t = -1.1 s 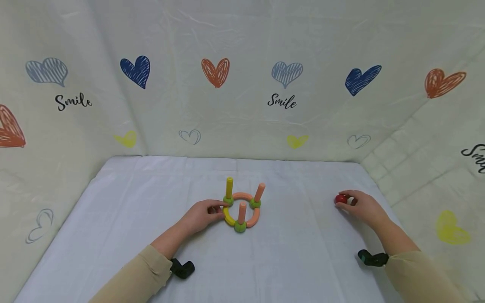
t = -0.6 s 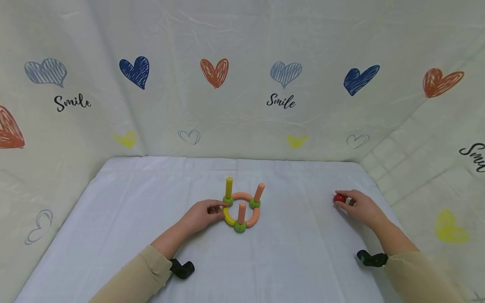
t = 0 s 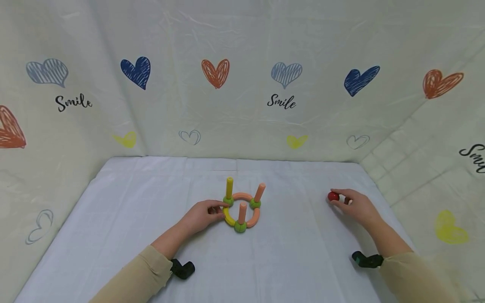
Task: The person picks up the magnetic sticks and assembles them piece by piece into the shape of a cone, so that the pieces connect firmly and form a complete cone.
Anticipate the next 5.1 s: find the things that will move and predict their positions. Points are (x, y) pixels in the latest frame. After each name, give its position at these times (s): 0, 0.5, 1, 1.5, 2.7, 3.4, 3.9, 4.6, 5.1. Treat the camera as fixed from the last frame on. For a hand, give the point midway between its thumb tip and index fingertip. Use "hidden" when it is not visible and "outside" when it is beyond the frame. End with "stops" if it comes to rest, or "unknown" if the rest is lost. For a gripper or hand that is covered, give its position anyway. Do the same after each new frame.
red magnetic ball: (333, 197) (318, 191) (296, 183) (271, 180) (263, 181) (263, 182) (261, 182) (251, 183) (245, 184)
straight peach magnetic stick: (259, 193) (259, 193) (259, 193) (259, 193) (259, 193) (259, 193) (258, 195) (253, 196) (249, 194)
right hand: (339, 197) (323, 191) (301, 184) (277, 181) (269, 182) (269, 183) (267, 183) (257, 184) (249, 186)

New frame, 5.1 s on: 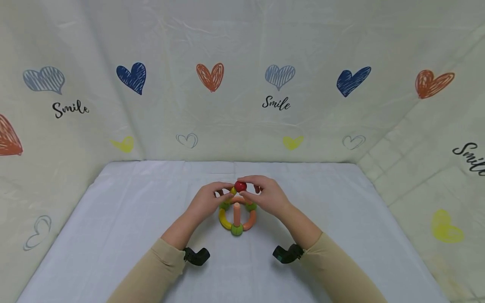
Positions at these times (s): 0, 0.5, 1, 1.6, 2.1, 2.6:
left hand: (240, 192) (239, 192) (235, 198) (241, 208) (243, 211) unknown

